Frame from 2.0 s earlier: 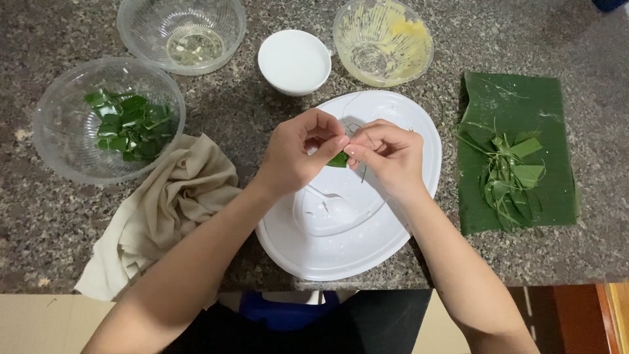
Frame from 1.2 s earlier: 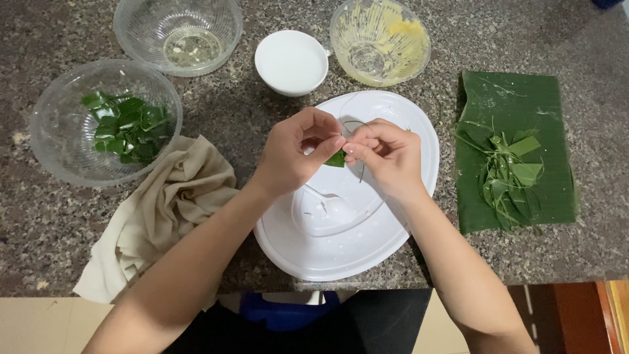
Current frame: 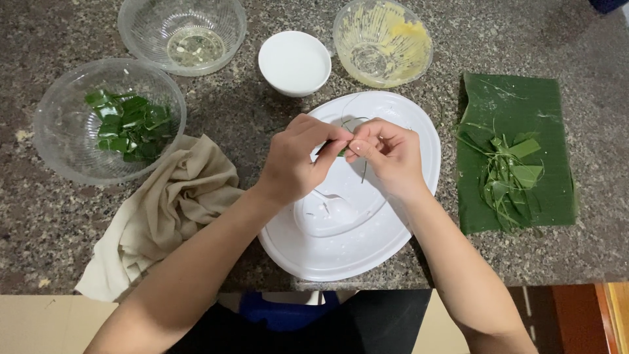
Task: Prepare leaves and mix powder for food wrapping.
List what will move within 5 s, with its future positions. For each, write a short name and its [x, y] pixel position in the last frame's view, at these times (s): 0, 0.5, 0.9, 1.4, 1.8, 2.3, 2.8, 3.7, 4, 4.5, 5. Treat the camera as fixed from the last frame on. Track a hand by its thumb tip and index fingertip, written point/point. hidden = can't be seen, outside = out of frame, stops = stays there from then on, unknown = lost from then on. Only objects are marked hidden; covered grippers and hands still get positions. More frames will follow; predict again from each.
small banana leaf parcel with tie: [336, 151] [339, 154] [334, 152] [327, 151] [333, 149] [333, 150] [330, 146] [339, 151] [335, 148] [337, 127] [347, 113]
left hand: [346, 140]/[346, 140] [345, 141]/[342, 137] [345, 139]/[343, 140] [343, 141]/[345, 147] [347, 151]/[348, 145] [349, 154]/[347, 149] [349, 149]/[346, 150] [325, 121]/[330, 124] [331, 128]/[332, 129] [317, 113]/[317, 108] [303, 102]/[303, 101]
right hand: [353, 144]/[356, 144] [355, 141]/[359, 142] [352, 143]/[357, 144] [352, 143]/[355, 144] [357, 144]/[360, 144] [359, 145]/[356, 147] [361, 144]/[358, 145] [368, 137]/[364, 139] [363, 136]/[360, 138] [368, 131]/[363, 134] [368, 130]/[363, 135]

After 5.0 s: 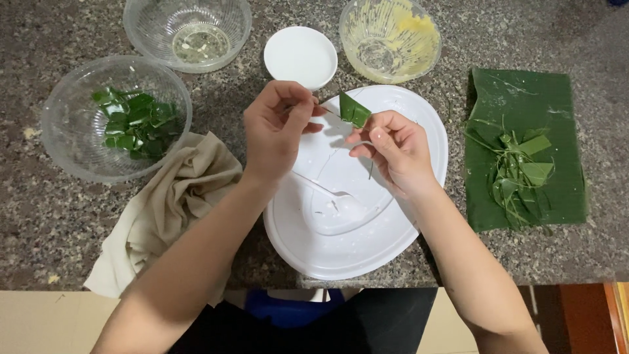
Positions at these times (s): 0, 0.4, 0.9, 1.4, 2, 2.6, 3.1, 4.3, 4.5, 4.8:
small banana leaf parcel with tie: [353, 110] [351, 112] [353, 128] [360, 117] [355, 135] [338, 151] [344, 156] stops
left hand: [308, 99]/[308, 98] [327, 115]/[322, 100] [337, 119]/[333, 109] [346, 130]/[344, 121] [343, 132]/[343, 130] [337, 123]/[335, 112] [343, 128]/[342, 114] [348, 139]/[330, 110] [342, 136]/[326, 108] [343, 134]/[324, 109]
right hand: [374, 128]/[369, 132] [375, 121]/[372, 126] [387, 114]/[381, 120] [383, 122]/[389, 106] [371, 134]/[379, 104] [351, 149]/[351, 134] [355, 144]/[355, 137] [346, 141]/[359, 116] [344, 144]/[352, 136] [344, 144]/[351, 141]

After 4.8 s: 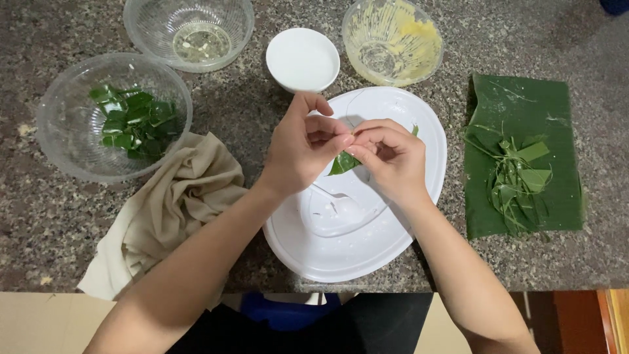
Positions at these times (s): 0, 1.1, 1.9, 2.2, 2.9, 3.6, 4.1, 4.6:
small banana leaf parcel with tie: [344, 162] [348, 163] [346, 160] [343, 158] [354, 162] [356, 172] [351, 171] [356, 158]
left hand: [346, 139]/[327, 113] [347, 138]/[327, 117] [347, 139]/[324, 123] [346, 141]/[327, 122] [349, 148]/[340, 126] [351, 157]/[329, 137] [349, 153]/[331, 135] [343, 139]/[329, 127]
right hand: [347, 148]/[354, 146] [358, 145]/[355, 150] [353, 145]/[353, 143] [351, 143]/[352, 143] [363, 146]/[365, 140] [360, 150]/[358, 146] [359, 154]/[361, 153] [361, 148]/[365, 145]

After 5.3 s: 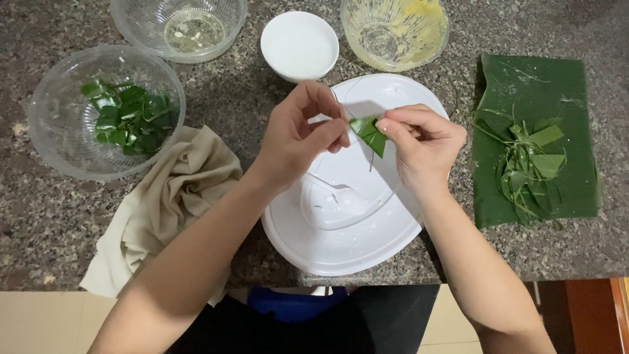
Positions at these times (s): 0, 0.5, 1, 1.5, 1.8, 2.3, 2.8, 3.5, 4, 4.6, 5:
small banana leaf parcel with tie: [370, 134] [353, 167] [350, 157] [354, 155] [359, 153] [354, 156] [356, 147] [365, 126] [362, 132] [350, 132] [343, 139]
left hand: [340, 123]/[338, 111] [350, 133]/[347, 121] [348, 132]/[336, 120] [356, 134]/[344, 127] [356, 129]/[345, 123] [364, 128]/[347, 131] [355, 130]/[357, 131] [350, 127]/[337, 127] [350, 129]/[326, 113] [343, 127]/[325, 110] [335, 121]/[322, 102]
right hand: [377, 121]/[391, 112] [355, 155]/[369, 132] [348, 146]/[357, 138] [350, 139]/[367, 126] [354, 137]/[370, 125] [353, 141]/[361, 136] [368, 128]/[372, 130] [395, 117]/[395, 124] [386, 121]/[389, 127] [359, 142]/[372, 146] [355, 146]/[368, 153]

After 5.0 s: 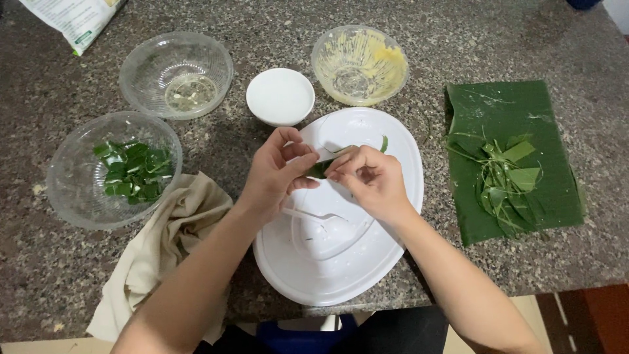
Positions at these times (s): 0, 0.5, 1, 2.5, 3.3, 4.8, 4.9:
small banana leaf parcel with tie: [319, 169] [325, 176] [324, 178] [328, 183] [326, 180] [332, 179] [332, 178]
left hand: [311, 155]/[299, 141] [324, 169]/[306, 153] [322, 167]/[294, 149] [328, 175]/[312, 162] [323, 174]/[313, 173] [325, 187]/[329, 177] [327, 184]/[329, 176]
right hand: [330, 175]/[341, 179] [335, 176]/[337, 178] [335, 171]/[344, 154] [334, 178]/[338, 173] [332, 179]/[337, 177] [340, 172]/[342, 167] [340, 172]/[343, 168]

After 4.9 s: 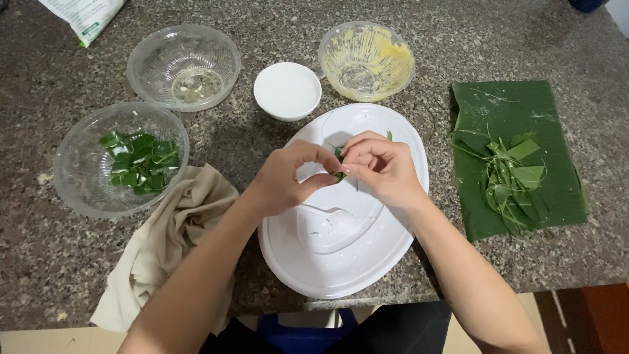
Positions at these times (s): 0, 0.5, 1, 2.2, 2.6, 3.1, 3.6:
small banana leaf parcel with tie: [338, 173] [336, 176] [341, 170] [337, 162] [336, 157] [339, 152] [149, 127]
left hand: [333, 179]/[336, 171] [332, 164]/[330, 163] [331, 159]/[329, 160] [334, 168]/[327, 166] [334, 164]/[328, 159] [336, 163]/[332, 155] [145, 120]/[130, 135]
right hand: [346, 167]/[349, 164] [345, 173]/[350, 169] [348, 176]/[356, 173] [348, 156]/[343, 147] [347, 156]/[347, 153] [352, 161]/[351, 154] [407, 127]/[407, 110]

